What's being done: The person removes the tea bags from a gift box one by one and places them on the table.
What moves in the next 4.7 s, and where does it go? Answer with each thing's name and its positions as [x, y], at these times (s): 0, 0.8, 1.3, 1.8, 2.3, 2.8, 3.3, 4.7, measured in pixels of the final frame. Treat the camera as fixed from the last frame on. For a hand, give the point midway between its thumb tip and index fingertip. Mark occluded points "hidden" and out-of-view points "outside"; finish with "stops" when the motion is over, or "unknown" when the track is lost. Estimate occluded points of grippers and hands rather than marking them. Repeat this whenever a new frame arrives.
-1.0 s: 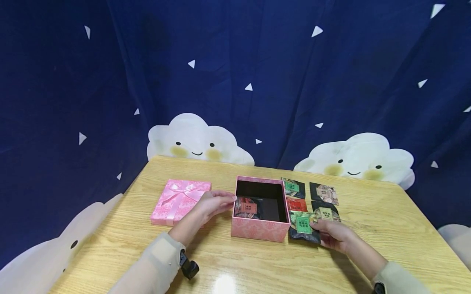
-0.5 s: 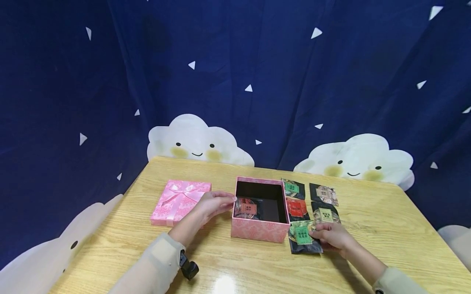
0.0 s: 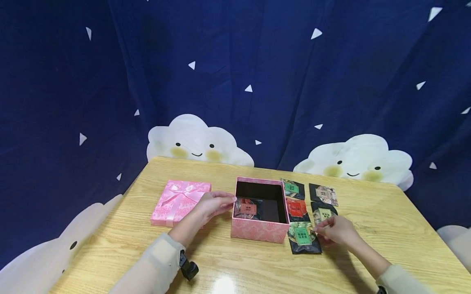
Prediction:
right hand: [318, 231] [299, 190] [274, 182] [258, 189] [260, 194] [260, 197] [256, 196] [261, 198]

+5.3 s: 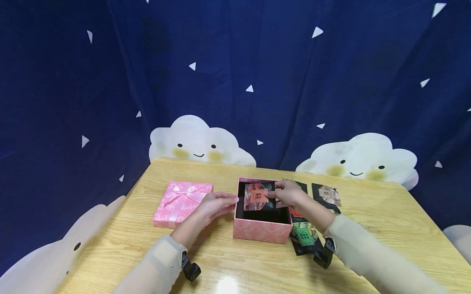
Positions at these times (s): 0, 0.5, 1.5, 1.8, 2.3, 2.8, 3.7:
black tea bag with salmon-pink label: [259, 196] [266, 193] [286, 192] [296, 194] [315, 203] [328, 216] hidden
right hand: [270, 194] [275, 190] [295, 190] [303, 191] [322, 200] [335, 214] unknown

